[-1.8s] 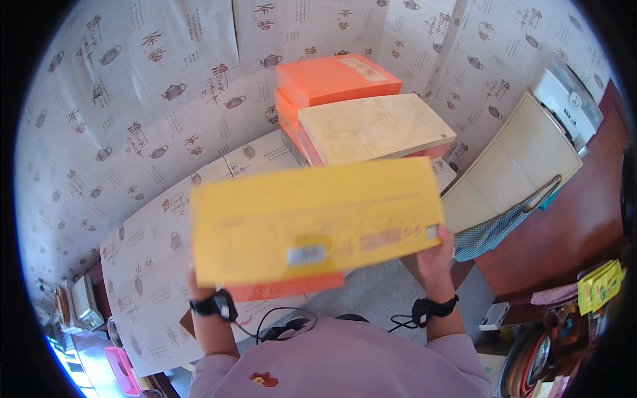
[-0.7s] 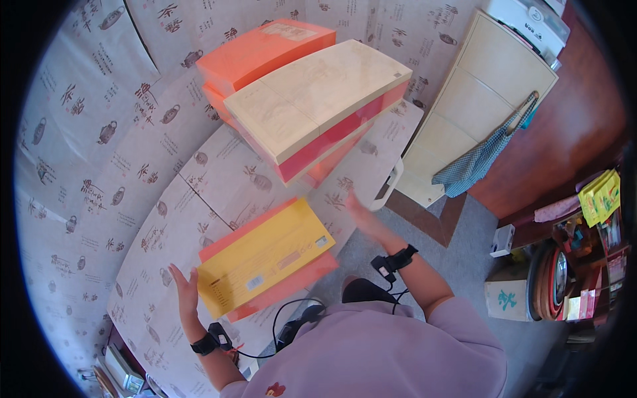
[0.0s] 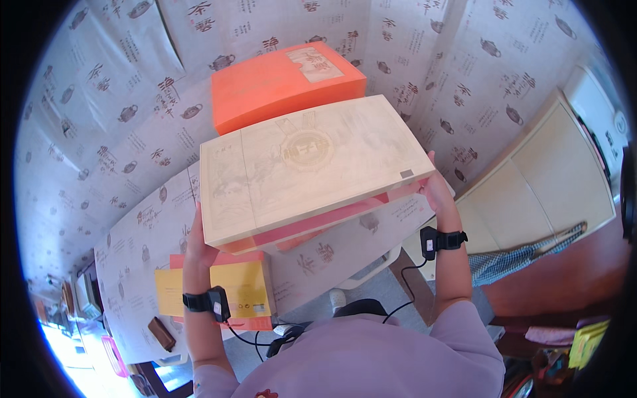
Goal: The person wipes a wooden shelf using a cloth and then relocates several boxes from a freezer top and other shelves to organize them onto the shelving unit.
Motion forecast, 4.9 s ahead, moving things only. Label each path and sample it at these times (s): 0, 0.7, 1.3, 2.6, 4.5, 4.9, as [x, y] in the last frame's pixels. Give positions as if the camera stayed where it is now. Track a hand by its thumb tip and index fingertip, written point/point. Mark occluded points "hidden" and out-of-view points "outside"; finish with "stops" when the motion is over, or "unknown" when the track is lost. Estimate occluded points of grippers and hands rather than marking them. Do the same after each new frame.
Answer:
beige box with red sides: [313, 169] [319, 190] [335, 230] outside hidden hidden
left hand: [198, 205]/[221, 198] [196, 221]/[218, 206] [210, 271]/[229, 224] outside unknown
right hand: [432, 155]/[409, 160] [447, 173]/[419, 168] [486, 220]/[460, 199] outside unknown

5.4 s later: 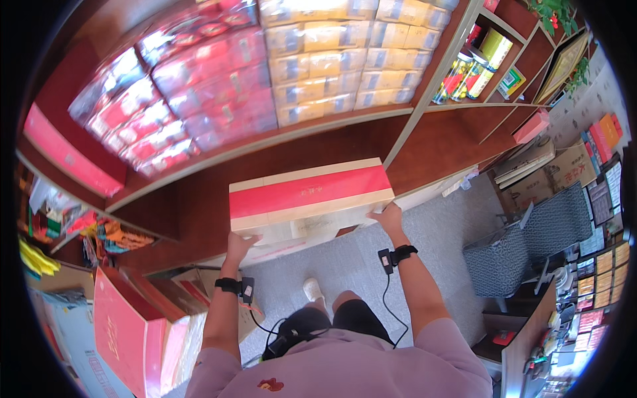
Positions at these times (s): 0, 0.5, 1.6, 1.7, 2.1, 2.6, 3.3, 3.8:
beige box with red sides: [310, 204] [311, 186] [334, 157] [333, 152] [338, 145] [313, 164] stops
red box with gold lettering: [124, 333] [124, 333] [124, 333] [124, 333] [124, 333] [124, 333] [145, 355] [137, 351]
left hand: [260, 237]/[254, 229] [265, 222]/[257, 223] [289, 156]/[275, 163] [288, 149]/[275, 156] [294, 139]/[275, 150] [251, 259]/[233, 248] outside outside
right hand: [367, 217]/[380, 205] [361, 197]/[374, 190] [398, 133]/[390, 139] [397, 128]/[391, 133] [398, 110]/[388, 124] [365, 150]/[358, 166] [168, 325]/[169, 310] [191, 319]/[182, 302]

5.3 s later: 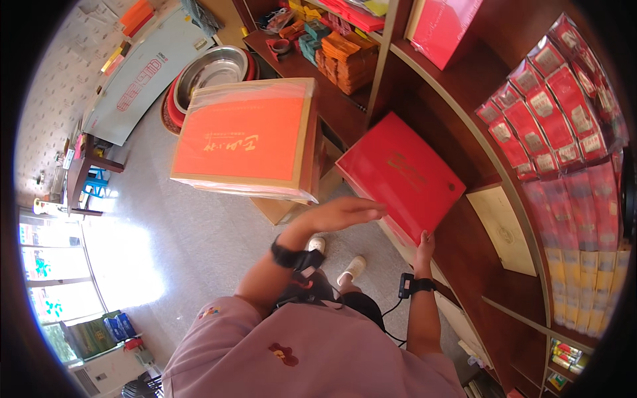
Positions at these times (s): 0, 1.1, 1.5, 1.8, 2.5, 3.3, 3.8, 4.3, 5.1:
red box with gold lettering: [400, 177] [418, 176] stops
plastic-wrapped orange box with gold border: [247, 137] [242, 125] [287, 156] [394, 246] outside outside [505, 396] [535, 350] [536, 341]
left hand: [369, 213]/[378, 204] [165, 142]/[178, 138] [189, 164]/[203, 128] [299, 206]/[318, 156] [485, 362]/[515, 345] [495, 397]/[517, 393] [499, 394]/[523, 378] [515, 332]/[522, 323] [535, 281]/[535, 272]
right hand: [422, 230]/[428, 224] [318, 147]/[301, 146] [361, 214]/[368, 192] [416, 297]/[430, 276] outside outside outside [531, 365]/[532, 357] [535, 327]/[536, 323]

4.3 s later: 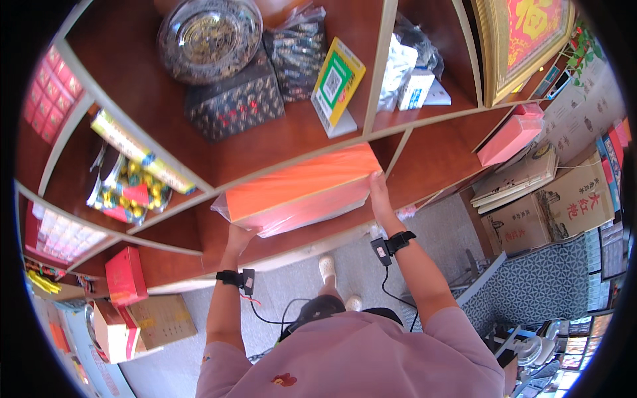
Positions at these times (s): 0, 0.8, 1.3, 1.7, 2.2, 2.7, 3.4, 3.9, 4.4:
red box with gold lettering: [125, 276] [125, 276] [125, 276] [125, 276] [125, 276] [125, 276] [125, 276] [156, 271] [162, 282]
plastic-wrapped orange box with gold border: [301, 191] [310, 176] [316, 167] stops
left hand: [262, 229]/[256, 215] [260, 168]/[255, 166] [282, 202]/[260, 189] [255, 308]/[226, 301] outside outside [145, 394]/[147, 391] [118, 363]/[120, 359] [124, 344]/[128, 340]
right hand: [375, 174]/[368, 169] [353, 149]/[350, 146] [366, 156]/[359, 153] [356, 230]/[340, 226] [252, 294]/[247, 295] [175, 315]/[176, 317] [144, 315]/[146, 319] [164, 293]/[179, 294] [177, 300]/[176, 301]

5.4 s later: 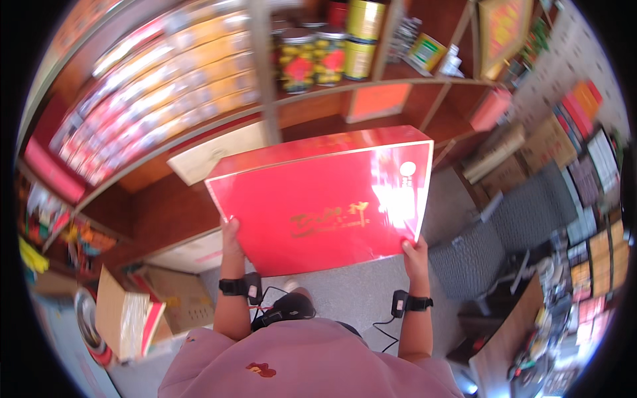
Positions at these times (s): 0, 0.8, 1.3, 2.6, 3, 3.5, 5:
red box with gold lettering: [323, 204] [393, 112] [383, 101] [395, 105] [395, 105] [395, 105] hidden
left hand: [234, 221]/[238, 203] [354, 128]/[350, 116] [357, 118]/[349, 108] [317, 163]/[305, 159] [231, 320]/[222, 312] outside unknown
right hand: [403, 242]/[404, 229] [424, 132]/[436, 124] [406, 110]/[415, 105] [423, 151]/[419, 149] [360, 179]/[355, 176] [182, 273]/[179, 269] [106, 394]/[106, 394]

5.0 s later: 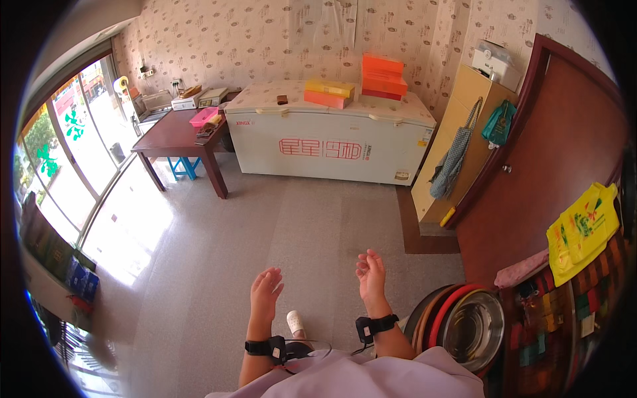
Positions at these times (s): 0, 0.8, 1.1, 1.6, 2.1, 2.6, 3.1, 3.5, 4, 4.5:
orange box with horse emblem: [384, 84] [384, 84] [384, 84] [384, 84] [385, 89] [395, 90] [390, 86] [389, 87] [393, 95] [388, 95]
left hand: [270, 272]/[274, 267] [343, 122]/[347, 124] [348, 104]/[351, 106] [366, 78]/[360, 77] [360, 81]/[361, 84] [373, 77]/[368, 81] [369, 73]/[366, 79] [363, 77]/[367, 83] [366, 79]/[373, 83] [360, 82]/[365, 85]
right hand: [374, 255]/[372, 251] [404, 145]/[407, 149] [384, 112]/[386, 115] [396, 87]/[405, 80] [413, 89]/[409, 91] [427, 97]/[426, 99] [425, 92]/[422, 95] [420, 91]/[419, 91] [426, 110]/[428, 108] [422, 103]/[421, 106]

